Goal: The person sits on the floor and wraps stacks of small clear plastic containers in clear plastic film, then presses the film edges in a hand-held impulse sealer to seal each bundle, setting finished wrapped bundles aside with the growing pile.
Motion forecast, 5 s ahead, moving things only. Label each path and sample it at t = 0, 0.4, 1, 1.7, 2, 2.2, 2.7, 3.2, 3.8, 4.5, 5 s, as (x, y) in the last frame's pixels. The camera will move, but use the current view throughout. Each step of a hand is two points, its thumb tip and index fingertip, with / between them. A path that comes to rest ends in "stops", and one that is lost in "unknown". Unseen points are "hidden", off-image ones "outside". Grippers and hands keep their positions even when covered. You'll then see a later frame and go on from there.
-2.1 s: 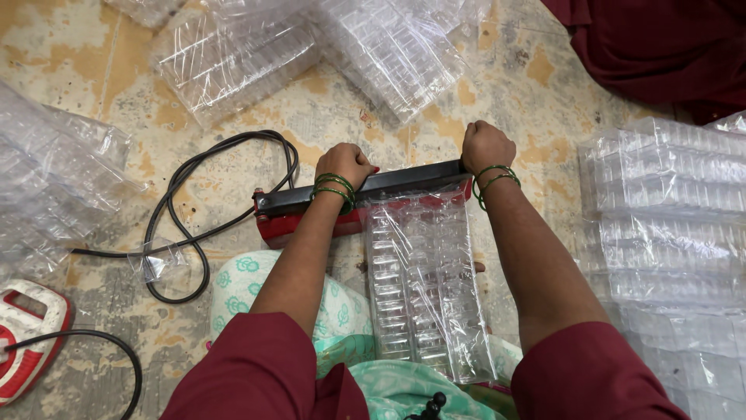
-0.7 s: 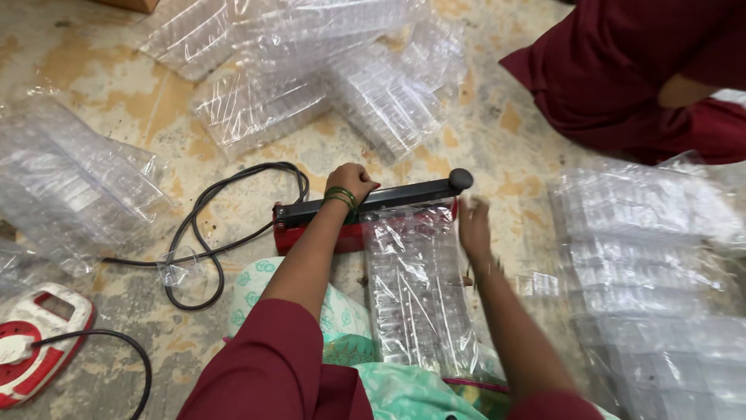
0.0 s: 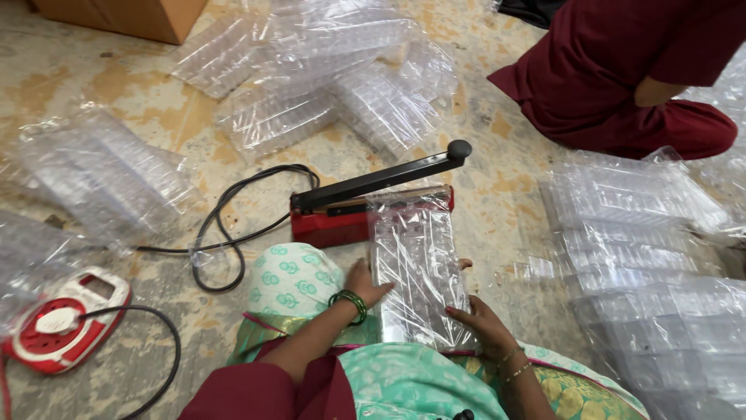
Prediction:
film-wrapped bundle of clear containers: (417, 274) (452, 266) (449, 125) (338, 35) stops
film-wrapped bundle of clear containers: (629, 196) (629, 196) (629, 196) (629, 196) (629, 196) (629, 196) (629, 196) (629, 196) (620, 198) (642, 203) (610, 219)
left hand: (395, 283)/(364, 261) (424, 287)/(400, 252) (390, 251)/(386, 227) (415, 271)/(417, 261) (409, 261)/(410, 254) (403, 261)/(402, 254) (441, 311)/(435, 301) (439, 320)/(431, 320) (463, 313)/(454, 314) (454, 321)/(445, 320) (485, 282)/(478, 261)
right hand: (450, 309)/(450, 301) (484, 340)/(494, 300) (491, 192)/(492, 168) unknown

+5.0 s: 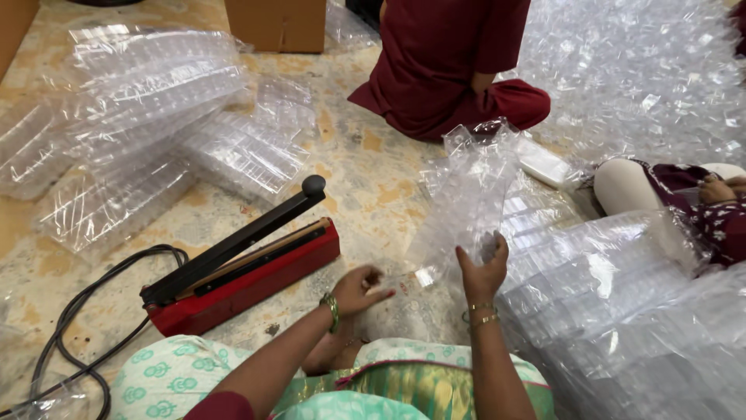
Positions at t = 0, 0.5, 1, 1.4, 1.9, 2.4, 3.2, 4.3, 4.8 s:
film-wrapped bundle of clear containers: (469, 204) (412, 245) (281, 284) (273, 283) (279, 290) (276, 293) (299, 365) (310, 373) (309, 375)
left hand: (390, 296)/(381, 277) (342, 190)/(352, 152) (218, 268)/(213, 183) (258, 266)/(223, 217) (264, 242)/(267, 234) (262, 234)/(264, 226) (323, 398)/(323, 390) outside outside
right hand: (456, 245)/(498, 229) (436, 323)/(471, 281) (330, 317)/(346, 267) (308, 300)/(317, 254) (319, 314)/(336, 228) (291, 314)/(294, 255) (343, 390)/(332, 361) (372, 412)/(363, 376) (375, 407)/(367, 366)

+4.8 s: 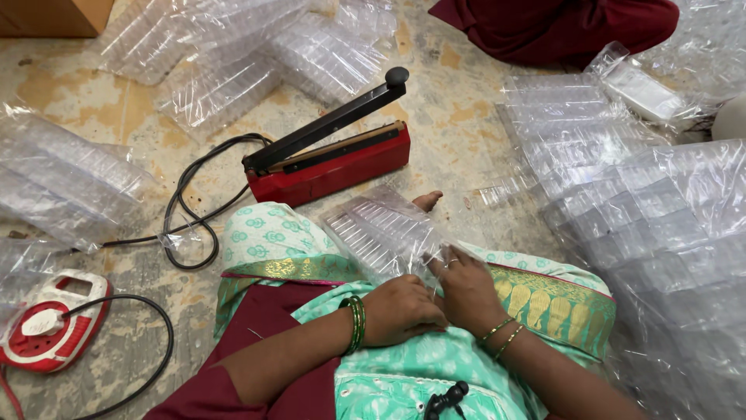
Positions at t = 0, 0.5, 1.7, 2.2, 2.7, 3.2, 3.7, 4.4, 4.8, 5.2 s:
left hand: (439, 335)/(438, 329) (441, 343)/(442, 341) (489, 275)/(463, 242) (477, 324)/(453, 309) (479, 299)/(472, 301) (481, 282)/(476, 285) (497, 282)/(492, 280) (488, 263)/(476, 257) (485, 253)/(477, 246) (494, 243)/(486, 240)
right hand: (432, 290)/(429, 255) (439, 308)/(447, 267) (483, 299)/(500, 270) (494, 300)/(502, 283) (498, 290)/(498, 287) (490, 279)/(490, 277) (479, 290)/(489, 280) (462, 316)/(472, 282) (480, 306)/(497, 273) (468, 273)/(492, 244)

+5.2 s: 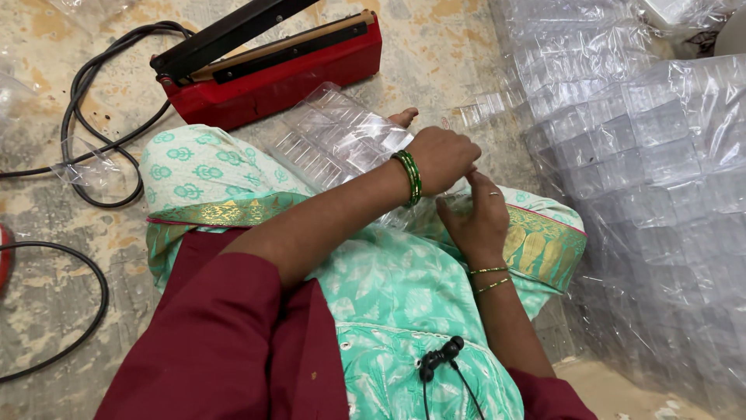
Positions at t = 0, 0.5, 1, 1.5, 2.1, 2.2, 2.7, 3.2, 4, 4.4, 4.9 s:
film-wrapped bundle of clear containers: (344, 146) (357, 154) (352, 149) (348, 146) (350, 148) (354, 151) (350, 144) (344, 140) (353, 150) (345, 142) (359, 152)
left hand: (470, 170)/(462, 166) (470, 201)/(472, 190) (474, 184)/(467, 176) (482, 148)/(467, 147) (483, 171)/(482, 161) (488, 169)/(484, 151) (464, 154)/(460, 158) (451, 162)/(444, 155) (472, 189)/(467, 187) (435, 197)/(424, 154) (417, 236)/(411, 235)
right hand: (440, 203)/(469, 171) (451, 190)/(458, 178) (458, 187)/(479, 174) (454, 191)/(480, 173) (456, 183)/(473, 170) (457, 179)/(472, 169) (435, 187)/(452, 165) (413, 196)/(448, 158) (417, 203)/(430, 174) (487, 191)/(486, 178) (476, 131)/(475, 126)

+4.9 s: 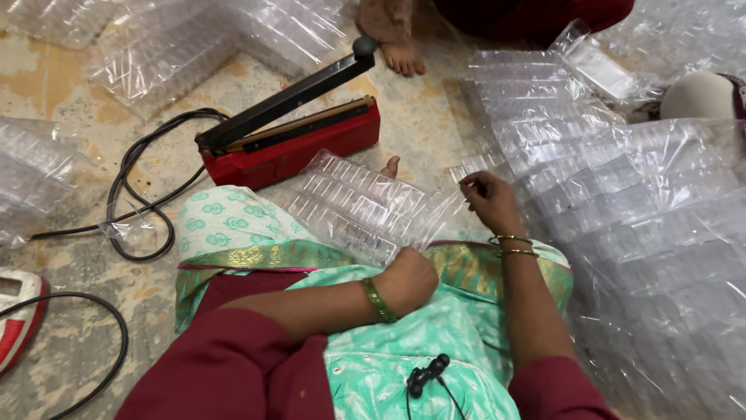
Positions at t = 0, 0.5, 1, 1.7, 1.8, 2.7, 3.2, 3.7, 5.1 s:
film-wrapped bundle of clear containers: (364, 210) (340, 167) (312, 166) (330, 173) (335, 174) (419, 108) (423, 152) (356, 193) (354, 209)
left hand: (419, 285)/(414, 284) (288, 146)/(268, 143) (277, 107)/(262, 105) (295, 129)/(295, 127) (297, 134)/(298, 133) outside (384, 65)/(373, 57) (289, 116)/(271, 120) (294, 139)/(289, 141)
right hand: (465, 189)/(464, 185) (451, 106)/(443, 106) (404, 131)/(423, 76) (397, 153)/(401, 136) (373, 198)/(388, 156) (439, 181)/(445, 162) (454, 187)/(457, 179) (400, 194)/(391, 191) (366, 88)/(371, 107)

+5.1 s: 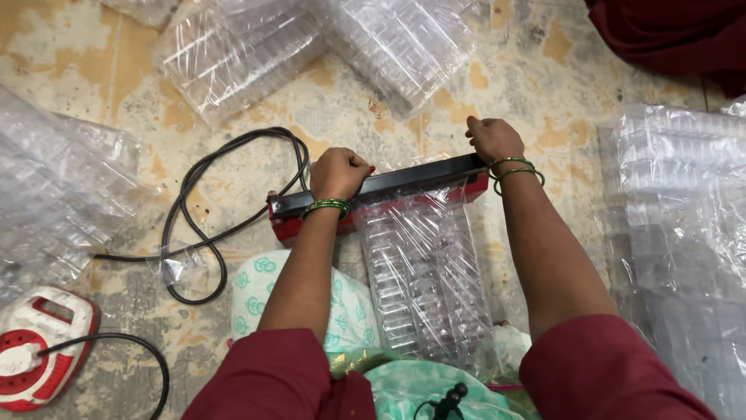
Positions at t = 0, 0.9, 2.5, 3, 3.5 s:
film-wrapped bundle of clear containers: (424, 278) (424, 278) (519, 181) outside outside
left hand: (371, 169)/(364, 170) (370, 167)/(363, 171) (423, 237)/(424, 185) (429, 260)/(428, 233) (428, 272)/(430, 250)
right hand: (470, 119)/(469, 139) (469, 115)/(482, 138) (578, 295)/(562, 245) outside outside

